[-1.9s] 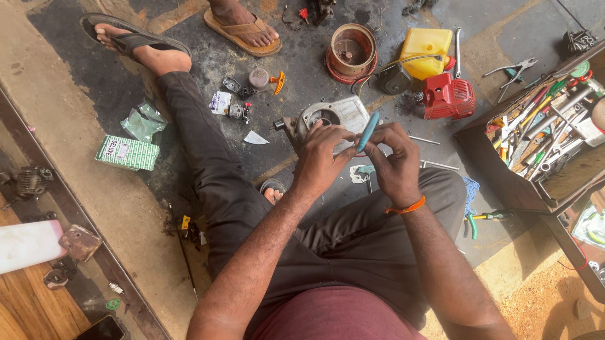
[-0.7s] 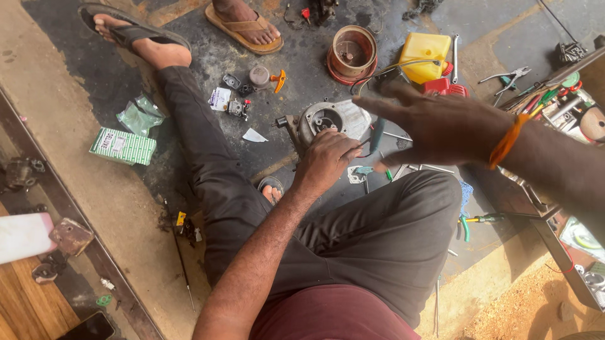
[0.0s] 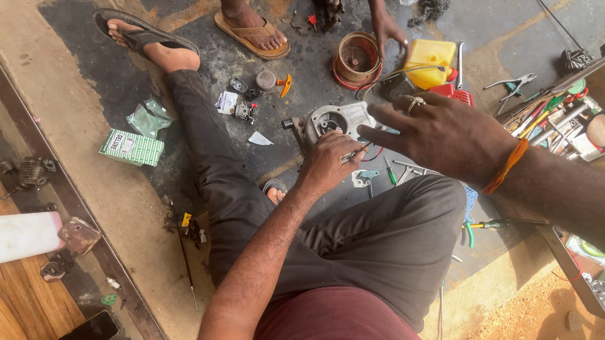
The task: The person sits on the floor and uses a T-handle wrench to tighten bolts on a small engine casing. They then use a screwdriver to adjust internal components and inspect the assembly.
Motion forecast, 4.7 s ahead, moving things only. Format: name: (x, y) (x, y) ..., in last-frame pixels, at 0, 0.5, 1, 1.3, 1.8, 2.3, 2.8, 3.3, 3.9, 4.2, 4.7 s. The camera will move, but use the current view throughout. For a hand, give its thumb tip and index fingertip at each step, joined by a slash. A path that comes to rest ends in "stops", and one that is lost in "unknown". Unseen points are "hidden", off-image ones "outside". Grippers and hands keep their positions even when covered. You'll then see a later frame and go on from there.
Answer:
teal T-handle wrench: (365, 147) (379, 142) (373, 139) (377, 136) (373, 141) (374, 137) (377, 139) (367, 147) (380, 142) (380, 138) (365, 146)
right hand: (404, 136)/(362, 125) (372, 139)/(367, 91) (384, 112)/(384, 117) (394, 145)/(387, 124) (359, 149)/(372, 147) (376, 163)/(386, 114) (376, 165)/(360, 116) (373, 139)/(365, 111) (368, 137)/(366, 118) (373, 147)/(367, 101) (369, 146)/(360, 112)

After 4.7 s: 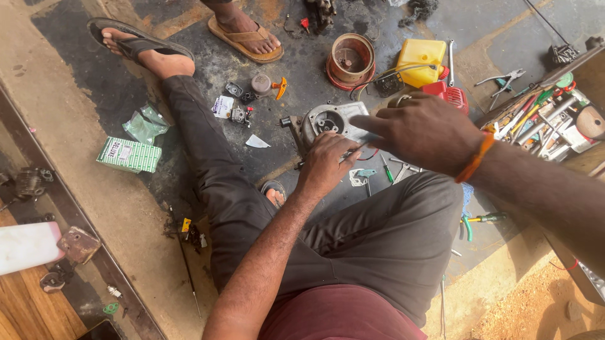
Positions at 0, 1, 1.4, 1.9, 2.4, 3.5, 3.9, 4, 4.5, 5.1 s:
teal T-handle wrench: (362, 144) (380, 139) (372, 141) (370, 143) (376, 140) (372, 139) (361, 143) (372, 133) (370, 136) (377, 141)
right hand: (366, 143)/(356, 110) (366, 140)/(360, 111) (364, 142)/(351, 103) (363, 127)/(361, 111) (363, 145)/(355, 120) (365, 143)/(350, 105) (369, 139)/(359, 110) (372, 130)/(366, 105) (389, 118)/(374, 91) (377, 136)/(379, 118)

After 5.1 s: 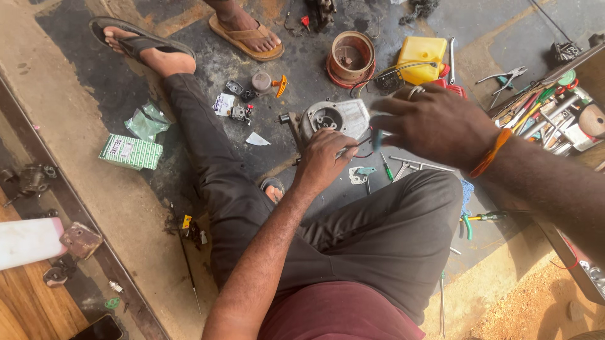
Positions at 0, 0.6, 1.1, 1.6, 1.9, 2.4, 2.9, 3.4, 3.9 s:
teal T-handle wrench: (375, 138) (366, 129) (376, 135) (371, 131) (369, 129) (375, 141) (370, 145) (364, 140) (368, 137)
left hand: (356, 150)/(353, 144) (356, 151)/(353, 144) (338, 165)/(319, 93) (336, 162)/(316, 96) (336, 162)/(316, 97) (336, 163)/(316, 98) (336, 163)/(318, 99) (338, 165)/(318, 97) (343, 164)/(318, 99)
right hand: (374, 133)/(377, 115) (370, 137)/(391, 136) (386, 144)/(363, 125) (384, 140)/(359, 120) (374, 143)/(362, 124) (382, 141)/(354, 115) (368, 157)/(375, 125) (363, 158)/(363, 129) (359, 151)/(376, 131)

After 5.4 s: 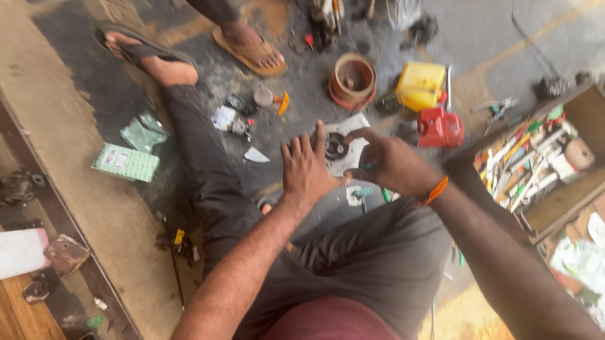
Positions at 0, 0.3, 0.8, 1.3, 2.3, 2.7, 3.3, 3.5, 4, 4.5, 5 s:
teal T-handle wrench: hidden (377, 139) (378, 116) (380, 106) (353, 109) (339, 113) (323, 125) stops
silver engine casing: (342, 145) (342, 142) (340, 140) (334, 146) (324, 152) (316, 159) stops
left hand: (347, 179)/(316, 119) (351, 173)/(308, 117) (352, 163)/(301, 121) (342, 153)/(304, 150) (336, 163)/(299, 153) (309, 157)/(307, 146) (314, 156)/(307, 145) (317, 147)/(308, 140) (318, 150)/(314, 143) (313, 147)/(310, 143) (310, 147)/(311, 140)
right hand: (346, 171)/(352, 136) (377, 147)/(385, 123) (360, 111)/(380, 98) (367, 103)/(381, 88) (348, 113)/(349, 98) (328, 120)/(332, 105) (311, 136)/(322, 125) (308, 139)/(319, 137) (316, 147)/(314, 137) (315, 148)/(315, 137) (308, 146)/(320, 134)

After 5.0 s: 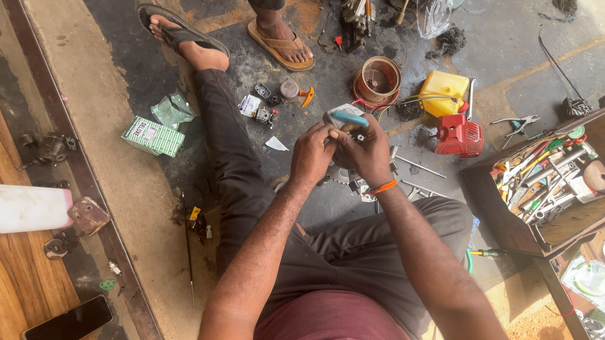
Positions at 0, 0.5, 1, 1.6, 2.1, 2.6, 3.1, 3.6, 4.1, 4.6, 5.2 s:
left hand: (336, 137)/(337, 130) (340, 141)/(333, 131) (339, 141)/(338, 135) (339, 141)/(339, 137) (330, 143)/(327, 134) (342, 154)/(335, 152) (357, 153)/(335, 148) (357, 154)/(334, 148) (355, 151)/(329, 140) (342, 138)/(337, 131) (337, 140)/(333, 130)
right hand: (335, 135)/(347, 125) (338, 137)/(342, 129) (343, 137)/(340, 125) (343, 145)/(370, 95) (351, 112)/(347, 99) (346, 114)/(334, 90) (348, 127)/(346, 93) (350, 131)/(338, 104) (365, 127)/(334, 117) (344, 108)/(341, 101) (338, 132)/(338, 128)

